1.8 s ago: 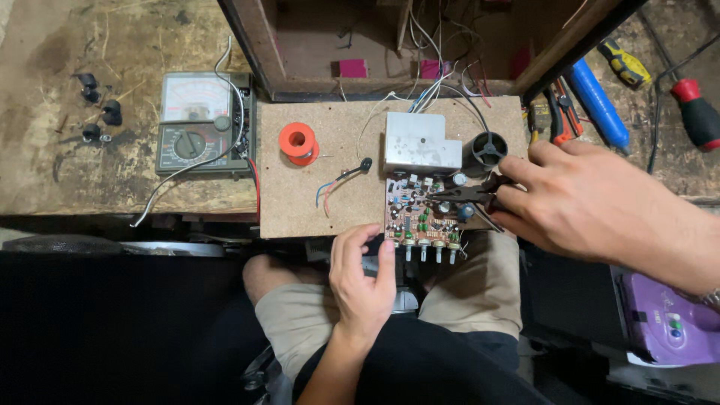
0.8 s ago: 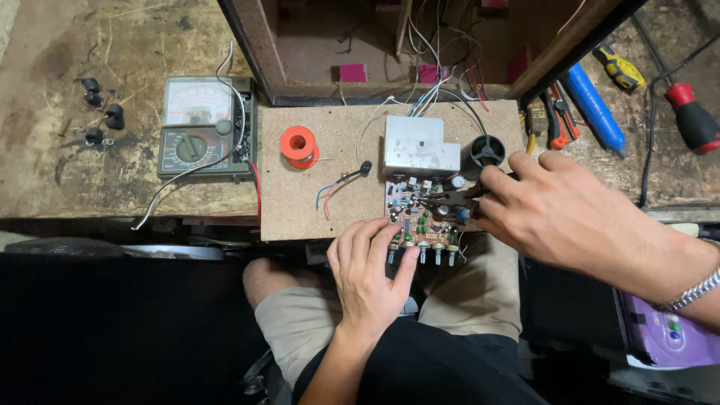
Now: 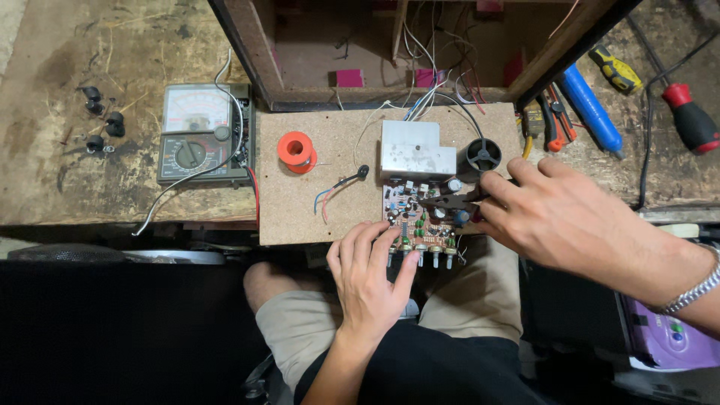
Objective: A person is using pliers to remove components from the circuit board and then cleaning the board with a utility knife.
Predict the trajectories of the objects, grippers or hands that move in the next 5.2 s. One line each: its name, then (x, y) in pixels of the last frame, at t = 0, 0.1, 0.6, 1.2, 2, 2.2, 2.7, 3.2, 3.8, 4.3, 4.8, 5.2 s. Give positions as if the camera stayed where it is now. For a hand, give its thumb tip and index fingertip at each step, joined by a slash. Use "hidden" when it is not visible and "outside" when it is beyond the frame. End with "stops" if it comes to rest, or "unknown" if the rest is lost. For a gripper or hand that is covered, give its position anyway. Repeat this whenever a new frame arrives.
dark-handled needle-nose pliers: (467, 200) (468, 202) (468, 201) (468, 202) (464, 201) (464, 201) (465, 201) (461, 201) (458, 201) (479, 207) (488, 212) (491, 216)
left hand: (414, 252)/(399, 232) (416, 252)/(398, 232) (411, 250)/(398, 230) (413, 249)/(400, 231) (412, 250)/(399, 230) (411, 250)/(398, 231) (413, 248)/(399, 229) (412, 248)/(399, 229) (412, 249)/(399, 230) (417, 223)/(405, 197) (412, 218)/(402, 211) (414, 219)/(413, 211)
right hand: (473, 230)/(505, 216) (475, 229)/(506, 214) (497, 212)/(510, 208) (496, 203)/(505, 207) (489, 212)/(500, 213) (493, 219)/(502, 215) (495, 209)/(507, 213) (491, 209)/(503, 211) (483, 209)/(500, 219) (504, 237)/(509, 210) (513, 242)/(512, 218) (512, 247)/(512, 221)

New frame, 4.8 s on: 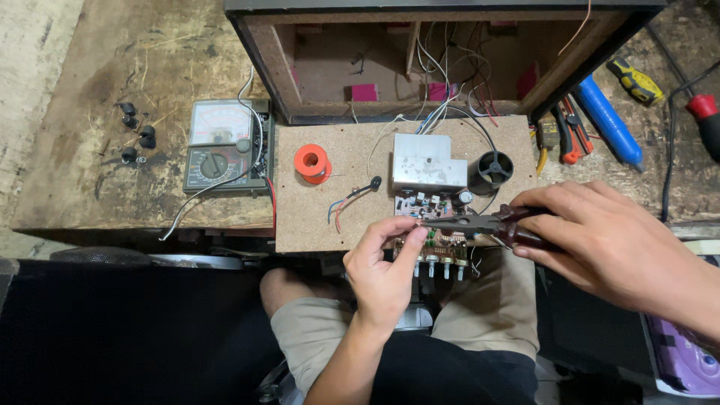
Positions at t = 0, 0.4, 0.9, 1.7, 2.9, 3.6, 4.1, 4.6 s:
dark-handled needle-nose pliers: (495, 225) (499, 229) (499, 229) (481, 215) (475, 216) (473, 216) (483, 221) (479, 215)
left hand: (420, 230)/(410, 222) (421, 231)/(421, 223) (420, 232)/(419, 223) (405, 243)/(398, 227) (411, 243)/(403, 227) (447, 261)/(424, 218) (429, 246)/(413, 219) (425, 247)/(411, 222)
right hand: (520, 256)/(520, 232) (519, 261)/(519, 235) (520, 261)/(518, 235) (494, 236)/(522, 223) (485, 242)/(511, 227) (486, 242)/(511, 234) (497, 245)/(529, 232) (491, 234)/(526, 226)

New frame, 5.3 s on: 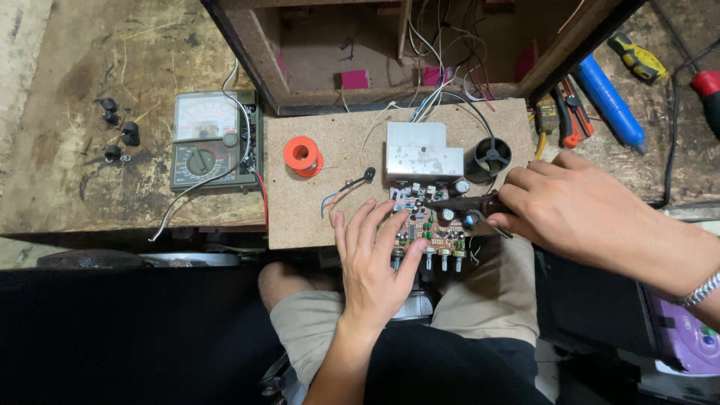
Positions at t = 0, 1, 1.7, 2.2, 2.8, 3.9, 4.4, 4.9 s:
dark-handled needle-nose pliers: (477, 204) (476, 207) (470, 208) (507, 213) (504, 251) (506, 239) (480, 219) (496, 293)
tiny electronic component: hidden hidden hidden (425, 202) (440, 218) (471, 255) (477, 256) (445, 236)
left hand: (422, 240)/(406, 215) (422, 242)/(406, 218) (421, 243)/(405, 218) (421, 234)/(392, 201) (432, 223)/(429, 215) (466, 257)/(463, 249) (476, 258)/(473, 248) (445, 239)/(448, 231)
right hand: (492, 220)/(524, 208) (487, 226)/(519, 218) (478, 225)/(511, 215) (530, 233)/(525, 219) (532, 267)/(509, 255) (492, 272)/(491, 266) (480, 253)/(467, 237) (506, 326)/(489, 298)

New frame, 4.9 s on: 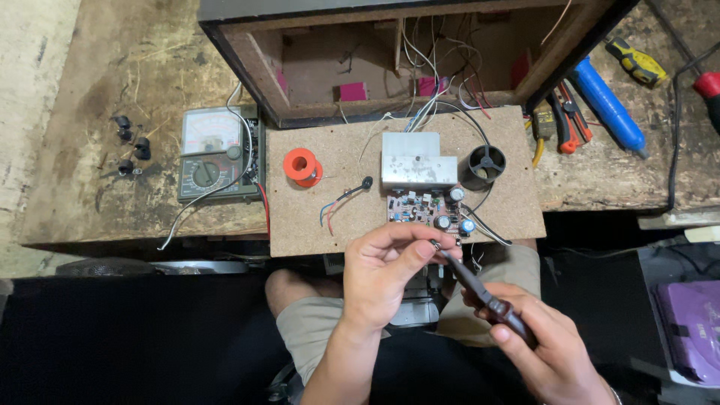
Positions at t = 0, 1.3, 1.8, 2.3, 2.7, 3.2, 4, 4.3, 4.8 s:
dark-handled needle-nose pliers: (488, 300) (484, 297) (483, 297) (481, 295) (481, 295) (481, 300) (494, 296) (517, 288) (516, 233)
tiny electronic component: (435, 244) (430, 243) (428, 241) (427, 240) (427, 239) (425, 241) (426, 238) (434, 237) (432, 218)
left hand: (432, 247)/(436, 239) (428, 247)/(432, 240) (426, 242)/(431, 240) (426, 242)/(431, 239) (426, 242)/(431, 239) (423, 243)/(433, 242) (420, 239)/(428, 232) (427, 243)/(426, 232) (426, 229)/(426, 214)
right hand: (497, 333)/(482, 305) (491, 324)/(480, 309) (489, 321)/(481, 312) (489, 321)/(476, 310) (487, 319)/(477, 308) (486, 322)/(476, 309) (500, 323)/(478, 320) (519, 317)/(520, 303) (541, 271)/(536, 232)

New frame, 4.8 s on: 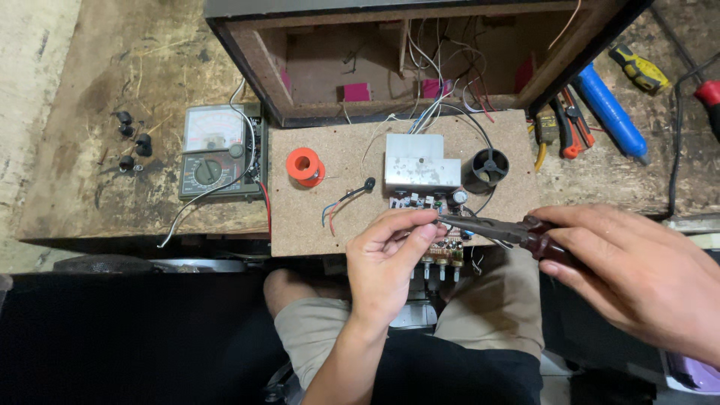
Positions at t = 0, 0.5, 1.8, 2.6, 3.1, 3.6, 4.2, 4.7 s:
dark-handled needle-nose pliers: (521, 235) (516, 222) (450, 204) (452, 206) (455, 208) (459, 208) (467, 211) (459, 213)
left hand: (431, 230)/(431, 215) (430, 225)/(431, 212) (445, 284)/(413, 206) stops
right hand: (546, 274)/(541, 235) (543, 256)/(543, 226) (463, 221)/(490, 205) (464, 233)/(496, 214) (463, 235)/(495, 216) (473, 234)/(501, 214) (494, 221)/(518, 217) (501, 213)/(505, 215)

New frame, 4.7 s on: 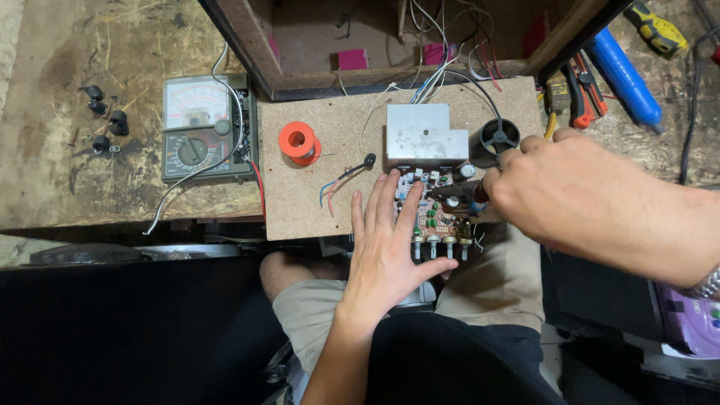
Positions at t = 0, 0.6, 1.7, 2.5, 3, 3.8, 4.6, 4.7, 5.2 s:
dark-handled needle-nose pliers: (467, 191) (461, 192) (462, 193) (503, 205) (513, 217) (499, 224) (500, 224) (501, 223) (504, 205)
tiny electronic component: hidden hidden hidden (419, 201) (394, 203) (402, 213) (402, 217) (403, 217) (414, 209)
left hand: (456, 265)/(419, 185) (452, 266)/(419, 186) (446, 241)/(415, 190) (413, 208)/(412, 201) (397, 210)/(382, 190) (412, 221)/(394, 210) (411, 222)/(393, 211) (414, 222)/(393, 211) (421, 224)/(392, 187)
right hand: (514, 190)/(517, 193) (501, 191)/(512, 195) (494, 208)/(502, 188) (521, 233)/(554, 225) (540, 241)/(527, 225) (530, 252)/(512, 231) (527, 250)/(520, 236) (532, 249)/(526, 237) (529, 224)/(543, 211)

